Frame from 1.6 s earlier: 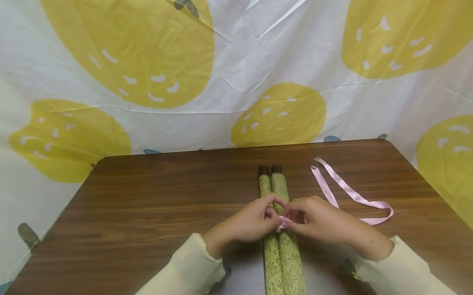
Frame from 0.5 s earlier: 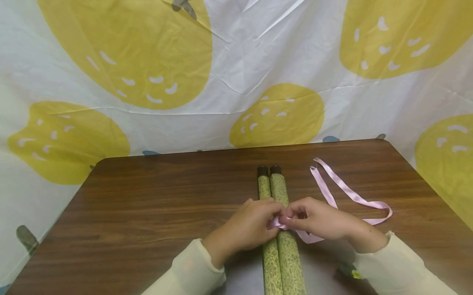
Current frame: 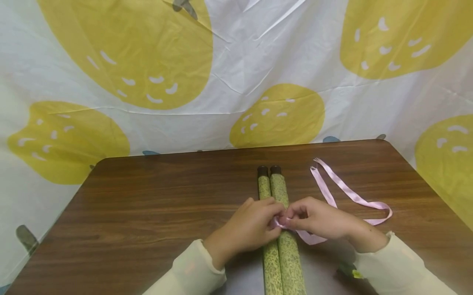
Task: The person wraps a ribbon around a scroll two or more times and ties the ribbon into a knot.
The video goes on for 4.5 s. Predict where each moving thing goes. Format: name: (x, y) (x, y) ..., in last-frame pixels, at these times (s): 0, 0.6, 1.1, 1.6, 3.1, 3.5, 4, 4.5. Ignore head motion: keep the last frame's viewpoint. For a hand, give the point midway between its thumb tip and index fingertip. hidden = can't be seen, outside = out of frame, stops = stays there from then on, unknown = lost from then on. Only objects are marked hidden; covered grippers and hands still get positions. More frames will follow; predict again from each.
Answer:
left hand: (275, 219) (276, 218) (274, 228) (252, 229) (185, 216) (166, 208) (143, 203) unknown
right hand: (277, 220) (279, 219) (278, 219) (281, 220) (319, 210) (338, 216) (349, 217) (353, 218)

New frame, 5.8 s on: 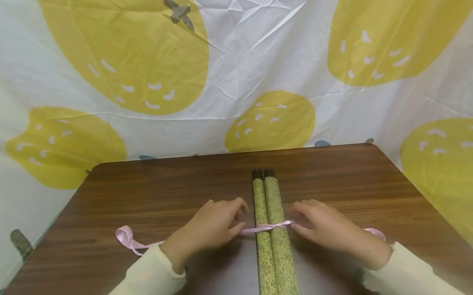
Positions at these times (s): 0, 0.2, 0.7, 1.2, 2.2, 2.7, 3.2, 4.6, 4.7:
left hand: (240, 213) (251, 223) (249, 227) (244, 231) (238, 230) (242, 235) (259, 234) (266, 232) (266, 232)
right hand: (283, 216) (283, 220) (287, 226) (288, 227) (309, 233) (339, 223) (334, 226) (258, 190) (257, 191)

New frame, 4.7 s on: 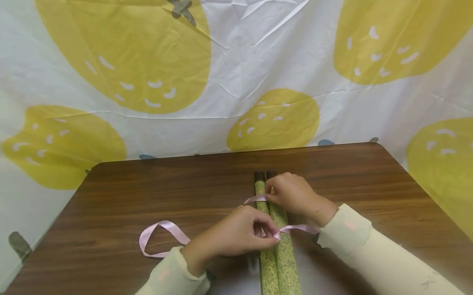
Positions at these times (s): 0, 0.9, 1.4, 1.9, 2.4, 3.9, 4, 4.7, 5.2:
pink satin ribbon: (280, 232) (278, 231) (275, 231) stops
left hand: (270, 235) (271, 231) (268, 228) (250, 194) (251, 193) (229, 264) (233, 270) (286, 286) (299, 277)
right hand: (260, 192) (276, 217) (270, 226) (274, 224) (274, 223) (278, 215) stops

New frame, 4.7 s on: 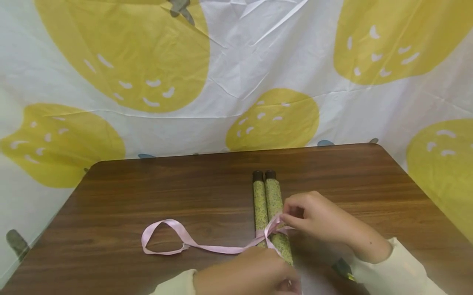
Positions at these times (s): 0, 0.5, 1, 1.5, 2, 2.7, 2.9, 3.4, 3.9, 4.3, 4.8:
pink satin ribbon: (269, 230) (270, 229) (276, 221) (275, 227) (275, 229) (275, 231) (275, 231) (276, 231) (274, 232) stops
left hand: (282, 287) (296, 278) (280, 247) (270, 221) (266, 222) (263, 221) (263, 222) (261, 222) (259, 222) (257, 222) (255, 223)
right hand: (275, 216) (276, 216) (275, 216) (271, 219) (271, 219) (273, 245) (273, 245) (288, 244) (305, 246) (316, 243) (324, 240)

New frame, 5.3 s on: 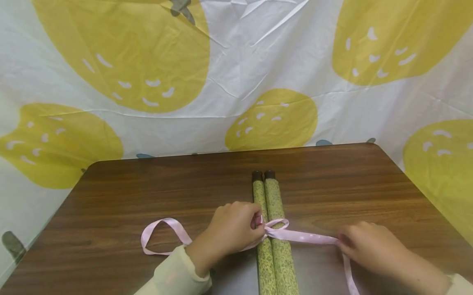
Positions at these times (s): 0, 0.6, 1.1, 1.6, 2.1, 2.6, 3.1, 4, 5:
pink satin ribbon: (270, 231) (270, 231) (273, 232) (281, 230) (282, 231) (283, 225) (280, 225) (281, 228) (281, 224)
left hand: (253, 222) (253, 221) (264, 210) (272, 224) (272, 226) (270, 216) (272, 213) (267, 218) (275, 215)
right hand: (328, 237) (331, 235) (315, 225) (284, 214) (282, 213) (282, 211) (282, 212) (281, 216) (276, 214)

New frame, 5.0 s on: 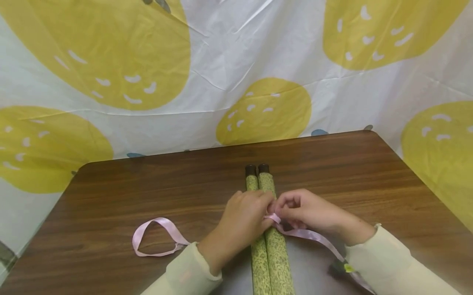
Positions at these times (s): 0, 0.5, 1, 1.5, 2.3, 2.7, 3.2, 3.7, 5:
left hand: (268, 211) (266, 208) (264, 211) (267, 210) (254, 221) (253, 216) (247, 222) (250, 224) (239, 222)
right hand: (269, 210) (271, 211) (270, 213) (269, 214) (271, 212) (272, 209) (274, 208) (274, 208) (280, 210)

